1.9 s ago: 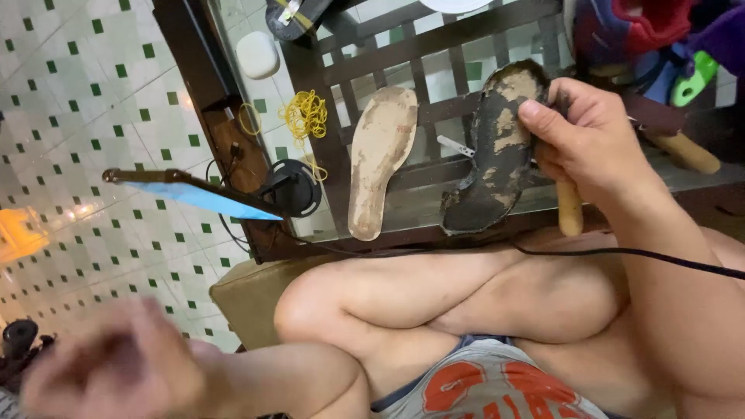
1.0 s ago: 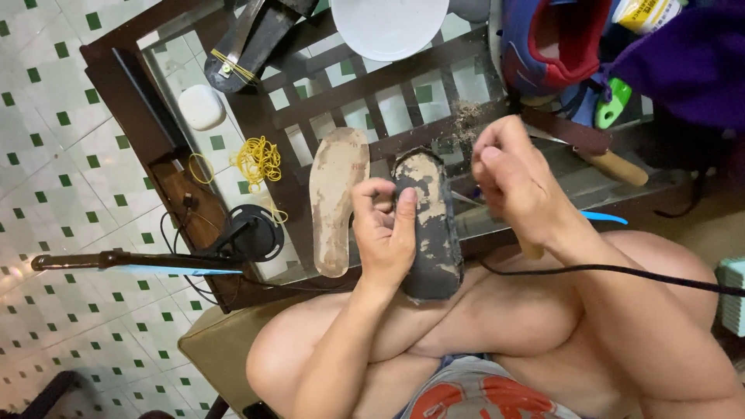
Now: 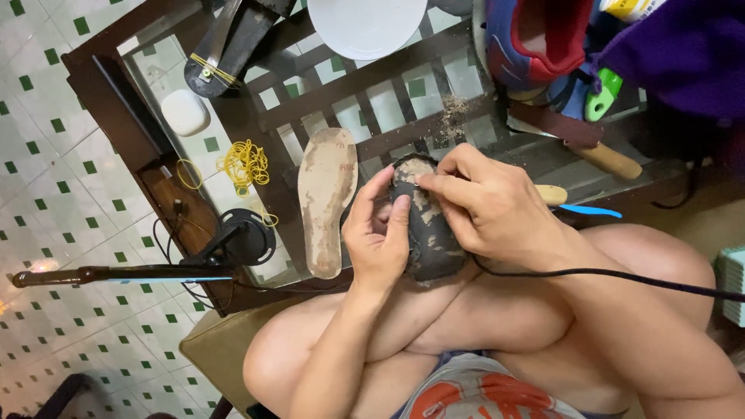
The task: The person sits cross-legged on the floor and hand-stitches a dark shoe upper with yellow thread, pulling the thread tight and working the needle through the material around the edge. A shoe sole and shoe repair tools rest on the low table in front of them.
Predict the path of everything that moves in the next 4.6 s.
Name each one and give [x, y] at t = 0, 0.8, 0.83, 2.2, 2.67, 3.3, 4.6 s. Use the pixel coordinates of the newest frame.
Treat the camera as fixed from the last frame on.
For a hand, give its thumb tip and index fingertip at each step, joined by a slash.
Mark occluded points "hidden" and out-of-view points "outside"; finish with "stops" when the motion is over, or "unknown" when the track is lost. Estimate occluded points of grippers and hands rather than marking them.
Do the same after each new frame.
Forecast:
small tool with light wooden handle: [547, 194] [545, 223] [545, 223] hidden hidden hidden hidden
left hand: [398, 198]/[386, 168] [402, 206]/[389, 182] [402, 206]/[389, 183] [404, 205]/[394, 182] stops
right hand: [435, 188]/[423, 189] [434, 201]/[427, 204] [434, 201]/[428, 205] [431, 203]/[423, 201] [435, 196]/[426, 194] [435, 201]/[424, 203] [430, 198]/[418, 195]

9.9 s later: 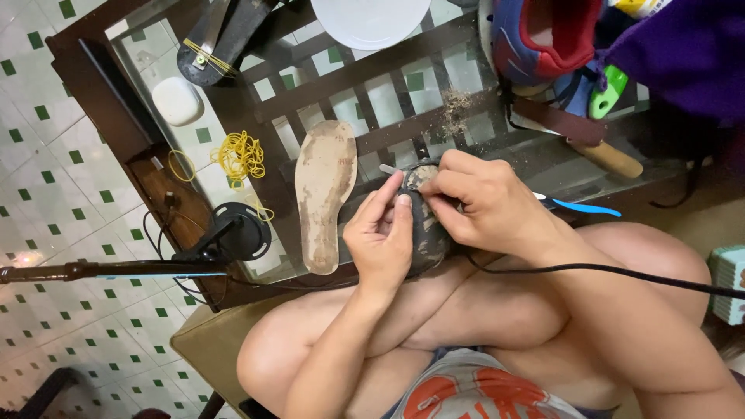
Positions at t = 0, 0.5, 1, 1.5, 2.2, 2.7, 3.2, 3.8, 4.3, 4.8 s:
right hand: [432, 194]/[431, 201] [434, 188]/[430, 194] [436, 181]/[431, 190] [437, 183]/[431, 189] [433, 190]/[430, 194] [434, 183]/[431, 187] [437, 183]/[434, 187] [434, 187]/[429, 191] [432, 191]/[429, 195] [436, 182]/[434, 185]

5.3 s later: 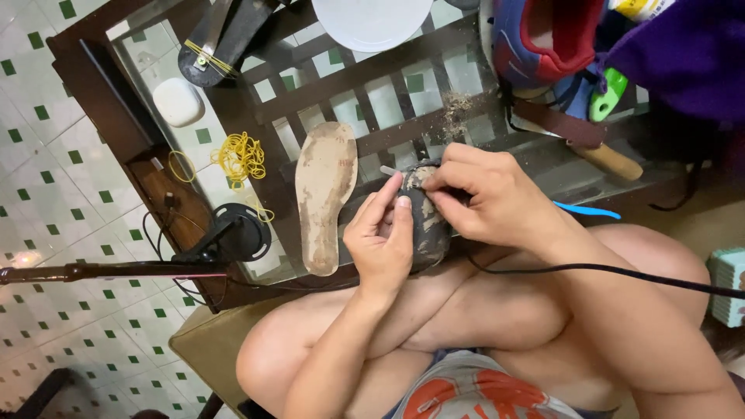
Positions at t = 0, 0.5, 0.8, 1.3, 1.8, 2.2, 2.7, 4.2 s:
dark worn shoe sole with peeling tan patches: [426, 220] [423, 224] [421, 222] [420, 221] [407, 236] [407, 236] [408, 229] [413, 230]
left hand: [404, 201]/[400, 174] [402, 200]/[397, 173] [400, 194]/[393, 168] [399, 195]/[396, 170] [386, 211]/[379, 184] [385, 206]/[380, 183] [394, 188]/[388, 164] [382, 184]/[396, 181]
right hand: [436, 192]/[433, 196] [435, 179]/[430, 182] [431, 185]/[426, 188] [431, 182]/[425, 185] [412, 210]/[409, 213] [412, 205]/[406, 208] [422, 216]/[417, 214] [423, 182]/[428, 180]

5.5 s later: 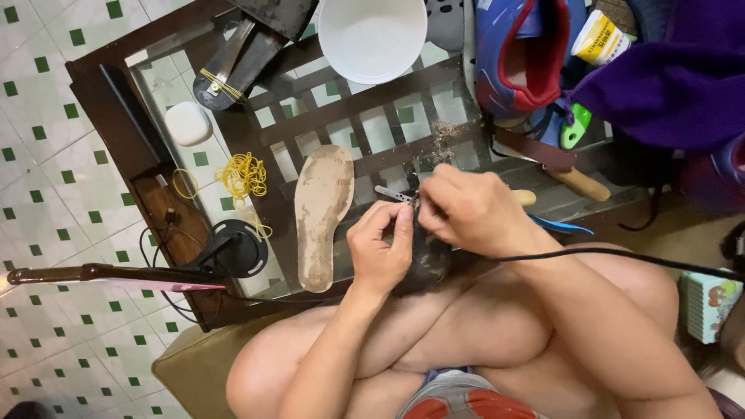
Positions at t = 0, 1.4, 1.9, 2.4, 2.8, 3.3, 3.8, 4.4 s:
dark worn shoe sole with peeling tan patches: [427, 244] [423, 244] [424, 244] [418, 244] [427, 244] [428, 244] [421, 264] [419, 263]
left hand: [406, 206]/[415, 212] [412, 206]/[401, 199] [400, 200]/[403, 198] [385, 201]/[390, 205] [347, 192]/[364, 214] [397, 210]/[398, 205] [404, 218]/[405, 216] [406, 220]/[406, 221]
right hand: [421, 195]/[433, 203] [426, 190]/[425, 200] [424, 196]/[423, 204] [425, 204]/[424, 214] [431, 196]/[431, 209] [430, 198]/[430, 212] [425, 214]/[410, 205] [428, 200]/[429, 202]

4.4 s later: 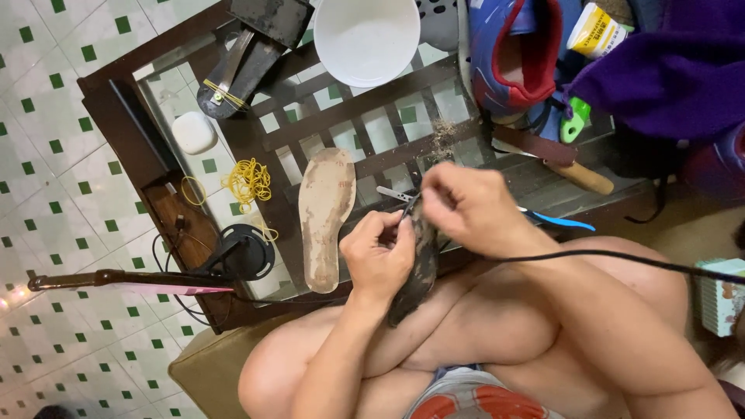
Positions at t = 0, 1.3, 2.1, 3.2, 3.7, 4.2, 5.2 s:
dark worn shoe sole with peeling tan patches: [418, 258] [370, 236] [386, 233] [421, 237] [414, 230] [415, 230] [424, 236]
small tool with light wooden handle: hidden [564, 182] [546, 203] stops
metal tweezers: [397, 196] [397, 196] [409, 198] [430, 195] [417, 198] [400, 201] [407, 204]
left hand: [403, 216]/[403, 217] [325, 196]/[327, 192] [337, 195]/[348, 190] [381, 215]/[371, 184] [374, 209]/[356, 181] [372, 207]/[356, 181] [394, 214]/[382, 185]
right hand: [424, 196]/[425, 198] [481, 161]/[459, 139] [427, 200]/[432, 188] [425, 199]/[420, 187] [434, 194]/[422, 188] [439, 197]/[420, 195] [422, 211]/[429, 206]

